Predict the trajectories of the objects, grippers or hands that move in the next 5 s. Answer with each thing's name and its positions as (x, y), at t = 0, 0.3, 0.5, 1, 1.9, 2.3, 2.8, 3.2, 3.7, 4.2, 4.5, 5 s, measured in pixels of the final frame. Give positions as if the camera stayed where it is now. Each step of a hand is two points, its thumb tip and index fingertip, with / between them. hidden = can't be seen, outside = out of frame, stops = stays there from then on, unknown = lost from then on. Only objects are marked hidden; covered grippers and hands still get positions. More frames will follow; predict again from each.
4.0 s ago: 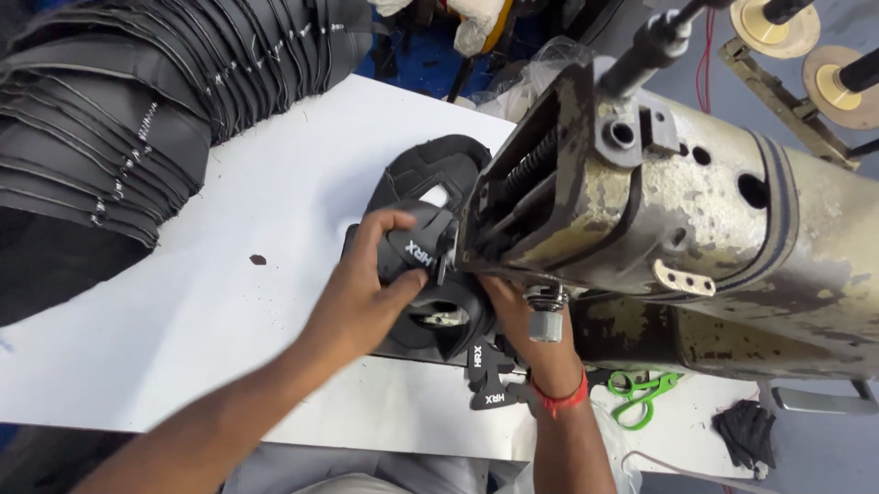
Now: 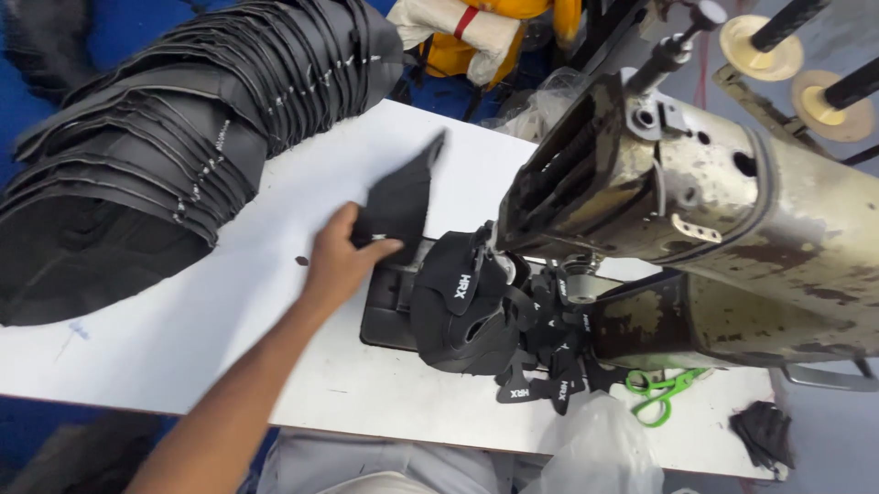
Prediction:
black stitched shoe upper: (400, 203) (265, 180) (336, 194) (367, 250) (494, 154) hidden hidden hidden hidden hidden hidden hidden
black shoe upper with HRX tab: (464, 305) (464, 305) (464, 305) (470, 306) (481, 308) (462, 295) (455, 284) (453, 280) (454, 283) stops
green-handled thread snips: hidden hidden hidden (465, 374) (544, 334) (548, 291) (515, 293) (526, 289) (525, 288) (525, 288) (525, 288) (534, 294)
left hand: (399, 244)/(375, 224) (286, 273)/(239, 252) (306, 317)/(258, 311) (252, 400)/(195, 403) (450, 333)/(435, 255) (455, 301)/(451, 265) (442, 273)/(443, 261) (442, 265)/(444, 265) (453, 286)/(445, 263) (459, 285)/(444, 268) stops

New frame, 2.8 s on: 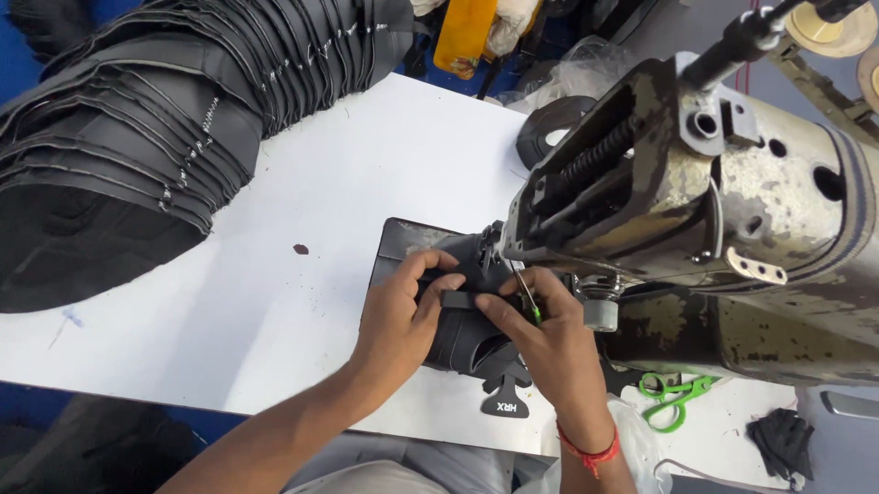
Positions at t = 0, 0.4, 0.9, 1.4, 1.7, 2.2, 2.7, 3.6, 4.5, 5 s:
black shoe upper with HRX tab: (464, 305) (462, 299) (462, 301) (460, 308) (462, 312) (462, 310) (458, 308) (464, 297) (468, 284) (472, 270)
green-handled thread snips: (530, 302) (543, 296) (542, 294) (540, 294) (541, 296) (552, 304) (548, 298) (542, 302) (543, 285) (553, 281)
left hand: (449, 279)/(450, 265) (449, 272)/(451, 269) (461, 295)/(452, 268) (468, 294)/(451, 272) (470, 296)/(451, 272) (471, 293)/(451, 274) (467, 293)/(450, 270) (468, 291)/(462, 286) (462, 271)/(465, 260) (470, 262)/(467, 249)
right hand: (485, 301)/(504, 302) (504, 295)/(515, 293) (505, 297)/(509, 294) (502, 303)/(506, 297) (502, 301)/(506, 298) (514, 303)/(522, 288) (512, 292)/(520, 282) (497, 295)/(512, 275) (501, 295)/(498, 276) (511, 273)/(509, 268)

